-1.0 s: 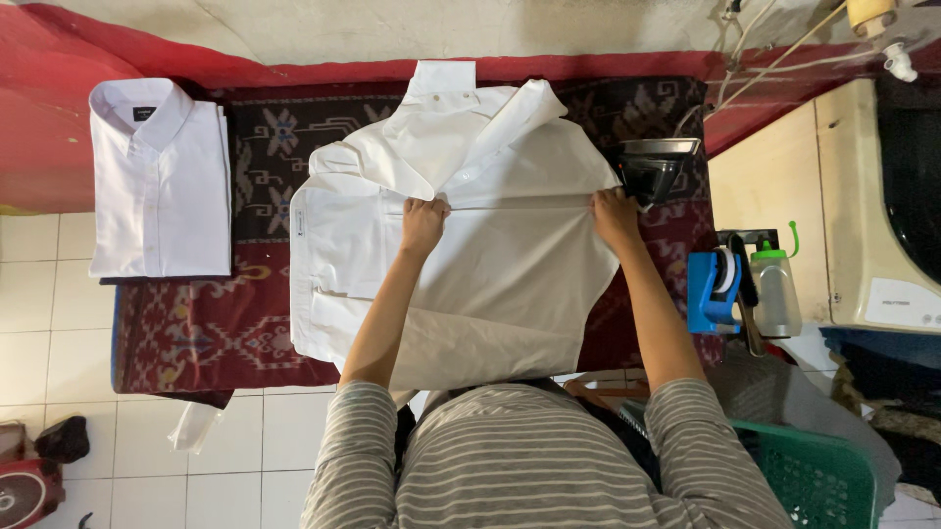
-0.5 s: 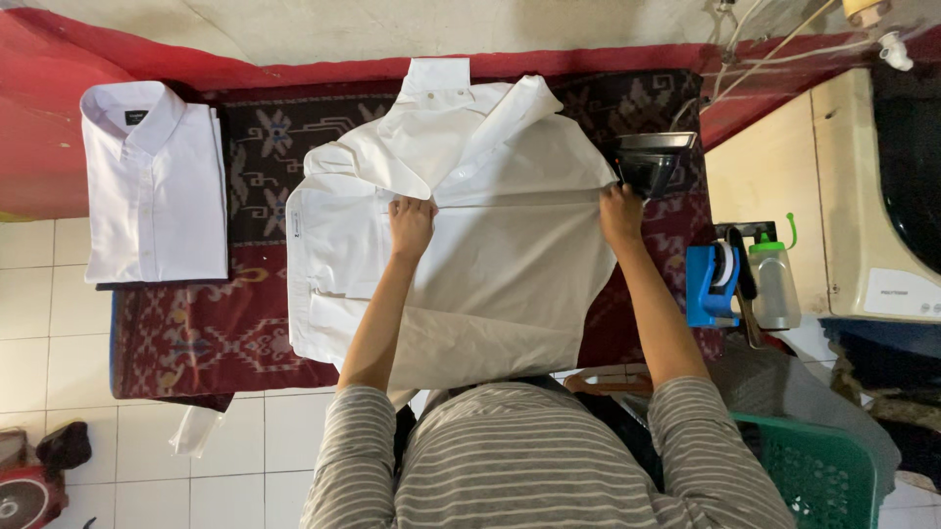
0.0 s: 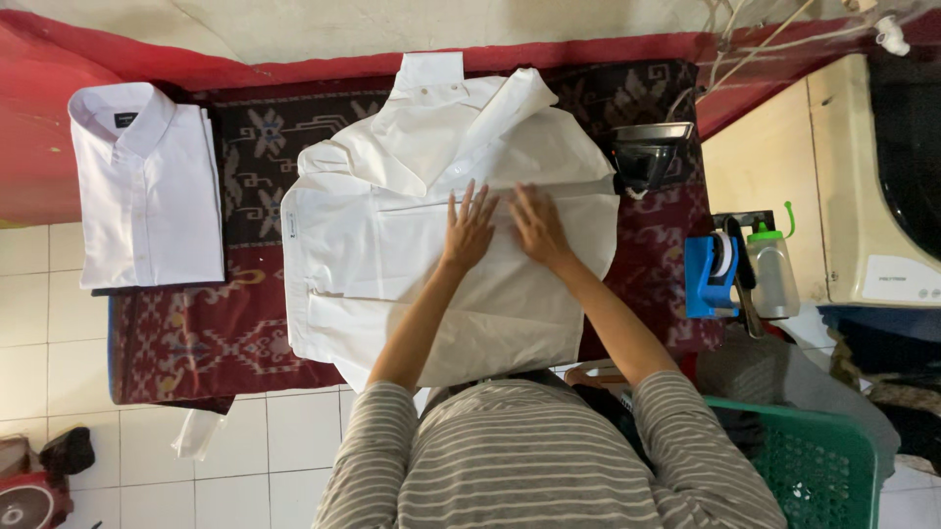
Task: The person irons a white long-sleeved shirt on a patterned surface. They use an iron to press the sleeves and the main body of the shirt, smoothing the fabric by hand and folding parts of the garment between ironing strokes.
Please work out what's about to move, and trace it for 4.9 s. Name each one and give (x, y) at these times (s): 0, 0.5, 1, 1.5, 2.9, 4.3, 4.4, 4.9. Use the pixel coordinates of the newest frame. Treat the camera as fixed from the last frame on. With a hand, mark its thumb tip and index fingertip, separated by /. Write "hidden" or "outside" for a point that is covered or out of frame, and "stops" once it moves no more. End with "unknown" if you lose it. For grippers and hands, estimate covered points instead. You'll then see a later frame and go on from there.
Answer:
black clothes iron: (647, 153) (647, 153) (647, 153) (647, 153) (601, 204) (532, 228) (531, 224) (551, 211)
left hand: (492, 230)/(493, 199) (486, 226)/(479, 191) (513, 273)/(502, 228) (536, 293)/(542, 256) (513, 200)/(512, 197) (427, 212)/(437, 200) (423, 214)/(436, 202) (410, 214)/(405, 197)
right hand: (514, 226)/(512, 199) (567, 206)/(592, 171) (593, 225)/(625, 208) (602, 253)/(611, 261) (594, 176)/(611, 187) (528, 191)/(550, 195) (527, 190)/(548, 194) (541, 181)/(563, 182)

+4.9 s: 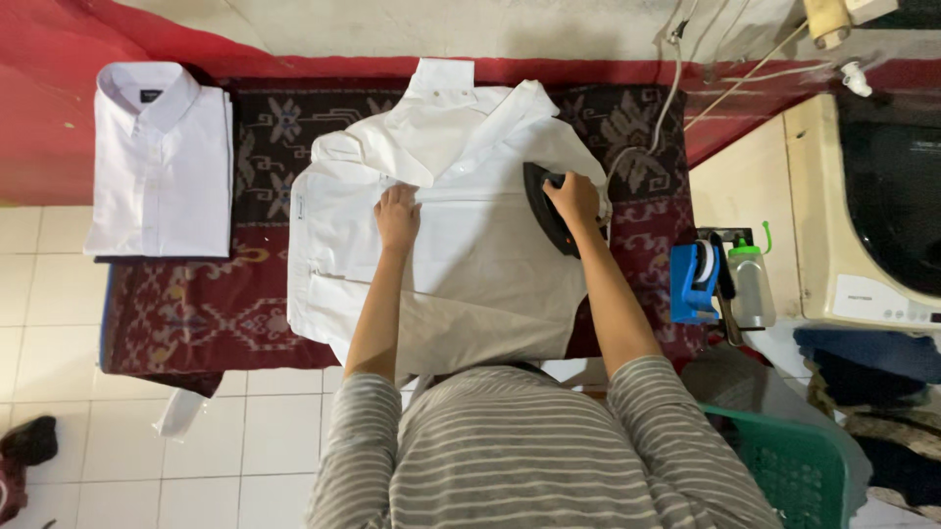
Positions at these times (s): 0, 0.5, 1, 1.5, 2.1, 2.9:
black clothes iron: (554, 207) (487, 210) (554, 207) (422, 211) (572, 219) (442, 222)
left hand: (419, 207)/(416, 190) (395, 205)/(395, 198) (387, 210)/(391, 203) (356, 232)/(350, 215) (386, 236)/(355, 211) (344, 245)/(341, 230)
right hand: (545, 183)/(565, 185) (473, 192)/(491, 190) (542, 187)/(563, 187) (401, 212)/(415, 197) (562, 210)/(579, 196) (415, 208)/(433, 209)

